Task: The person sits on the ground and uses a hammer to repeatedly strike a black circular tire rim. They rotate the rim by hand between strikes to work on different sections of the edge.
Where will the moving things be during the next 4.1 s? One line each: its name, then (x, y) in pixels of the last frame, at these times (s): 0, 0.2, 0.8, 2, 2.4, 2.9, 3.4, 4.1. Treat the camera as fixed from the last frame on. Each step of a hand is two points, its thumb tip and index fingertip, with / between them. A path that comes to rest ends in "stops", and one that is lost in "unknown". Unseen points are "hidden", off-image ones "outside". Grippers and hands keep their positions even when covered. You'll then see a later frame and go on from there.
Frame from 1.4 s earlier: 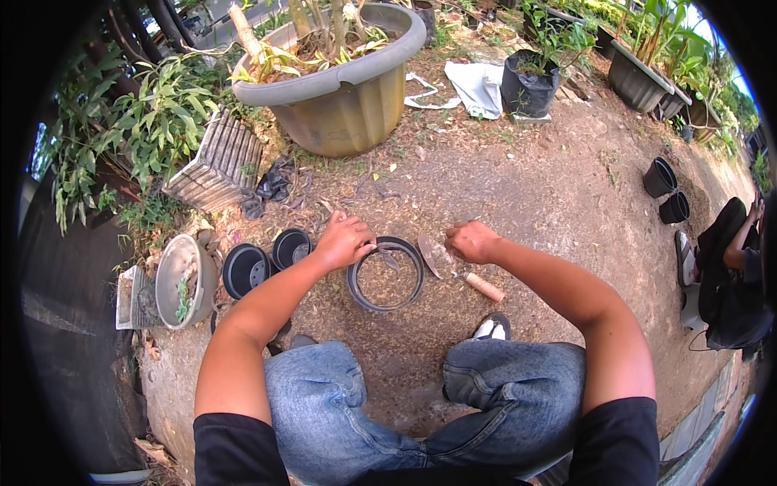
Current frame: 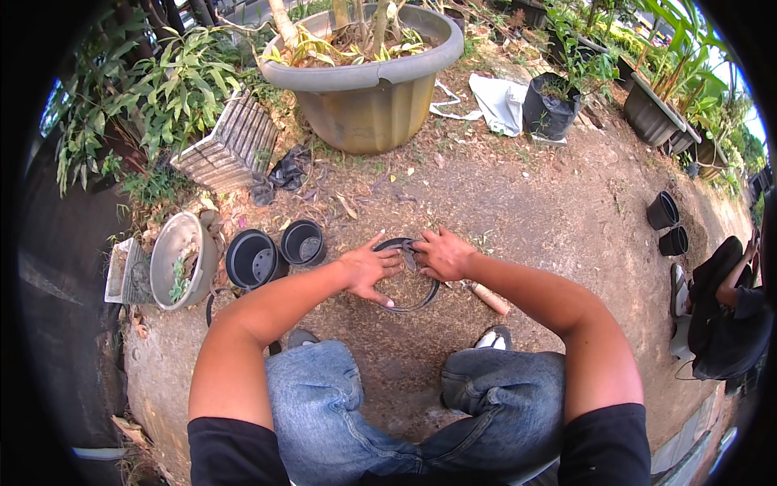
left hand: (388, 306)/(401, 266) (387, 305)/(400, 267) (372, 301)/(387, 279) (378, 306)/(383, 287) (376, 306)/(384, 276) (365, 311)/(375, 290) (359, 298)/(362, 279) (363, 295)/(378, 258)
right hand: (424, 275)/(423, 261) (427, 276)/(417, 262) (426, 270)/(415, 265) (425, 314)/(437, 307) (414, 323)/(385, 306) (444, 295)/(433, 290) (442, 297)/(425, 290) (410, 320)/(375, 294)

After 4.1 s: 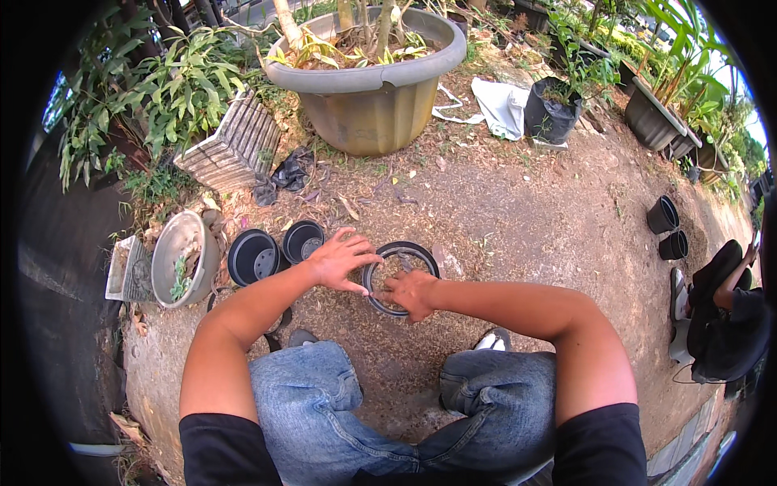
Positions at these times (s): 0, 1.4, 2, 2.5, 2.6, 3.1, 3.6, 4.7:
metal garden trowel with wooden handle: (456, 270) (456, 270) (456, 270) (456, 270) (456, 270) (471, 231) (463, 266) (433, 237)
left hand: (365, 296)/(380, 259) (360, 292)/(373, 239) (362, 290)/(381, 252) (365, 294)/(369, 284) (363, 295)/(367, 286) (362, 300)/(364, 289) (361, 300)/(364, 289) (405, 252)/(410, 219)
right hand: (410, 321)/(377, 295) (405, 253)/(383, 256) (444, 286)/(440, 281) (494, 285)/(499, 279) (490, 298)/(495, 288) (487, 273)/(483, 256) (460, 305)/(466, 295) (473, 254)/(480, 243)

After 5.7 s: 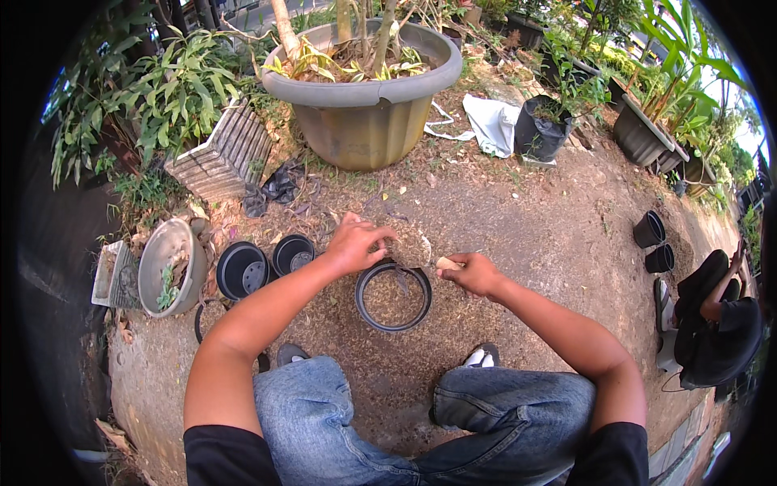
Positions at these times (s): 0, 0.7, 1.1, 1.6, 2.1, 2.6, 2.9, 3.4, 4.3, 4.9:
metal garden trowel with wooden handle: (427, 254) (432, 256) (433, 256) (431, 257) (438, 256) (436, 256) (445, 257) (451, 261) (439, 250) (438, 287)
left hand: (382, 251)/(392, 240) (386, 262)/(400, 247) (386, 254)/(389, 249) (399, 247)/(400, 239) (371, 236)/(366, 232) (404, 279)/(400, 267) (396, 286)/(393, 277) (379, 298)/(376, 292) (373, 299)/(381, 270) (375, 308)/(388, 281)
right hand: (436, 274)/(445, 267) (437, 274)/(445, 266) (437, 275)/(444, 268) (436, 277)/(444, 266) (441, 273)/(448, 262) (447, 274)/(453, 260) (449, 278)/(454, 261) (454, 279)/(458, 263) (457, 274)/(465, 258) (446, 312)/(452, 307)

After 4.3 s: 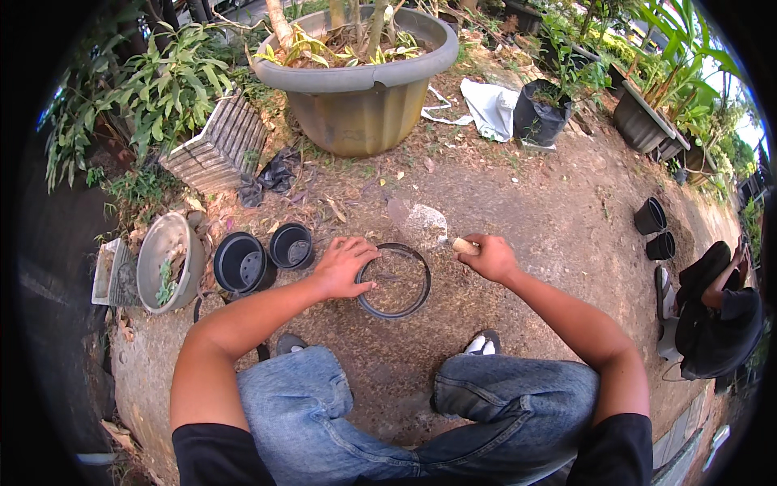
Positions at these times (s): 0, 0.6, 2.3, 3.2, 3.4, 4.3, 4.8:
metal garden trowel with wooden handle: (438, 234) (439, 274) (456, 299) stops
left hand: (373, 286)/(380, 257) (375, 295)/(388, 268) (373, 276)/(390, 253) (367, 287)/(372, 265) (374, 273)/(386, 252) (366, 297)/(361, 287) (369, 298)/(357, 288)
right hand: (458, 260)/(466, 244) (448, 298)/(453, 294) (424, 251)/(416, 243) (422, 289)/(428, 288) (421, 273)/(415, 260) (421, 298)/(433, 297) (415, 307)/(409, 305)

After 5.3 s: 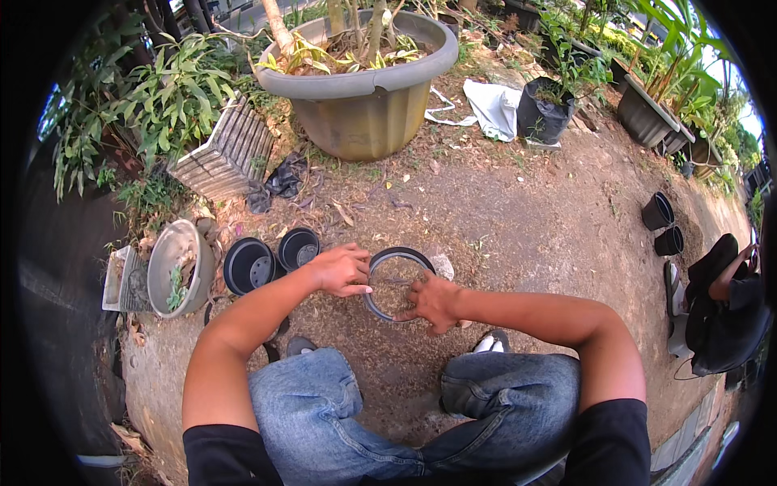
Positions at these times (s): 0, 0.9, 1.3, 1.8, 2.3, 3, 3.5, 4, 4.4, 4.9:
left hand: (368, 293)/(362, 284) (369, 297)/(371, 275) (377, 297)/(369, 275) (370, 322)/(376, 308) (365, 305)/(385, 272) (367, 305)/(397, 264) (371, 294)/(397, 260) (391, 286)/(408, 265) (375, 286)/(391, 265) (377, 285)/(391, 267)
right hand: (427, 333)/(400, 319) (433, 275)/(417, 260) (422, 268)/(405, 250) (434, 293)/(425, 279) (431, 284)/(415, 266) (430, 273)/(414, 253) (431, 272)/(424, 260) (433, 274)/(427, 265) (432, 275)/(422, 260) (436, 294)/(438, 286)

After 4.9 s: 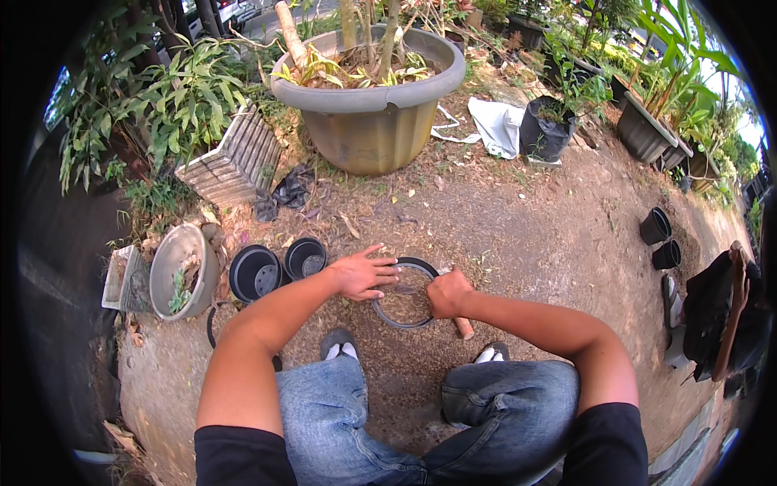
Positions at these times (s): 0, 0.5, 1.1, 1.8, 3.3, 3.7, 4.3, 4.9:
left hand: (382, 296)/(397, 279) (380, 306)/(385, 292) (391, 333)/(386, 322) (381, 321)/(383, 310) (368, 294)/(405, 269) (363, 293)/(409, 270) (362, 290)/(403, 276) (367, 292)/(400, 273)
right hand: (440, 306)/(442, 299) (439, 297)/(440, 295) (431, 324)/(408, 320) (438, 310)/(434, 294) (435, 285)/(419, 265) (440, 285)/(423, 266) (443, 296)/(428, 277) (442, 290)/(441, 278)

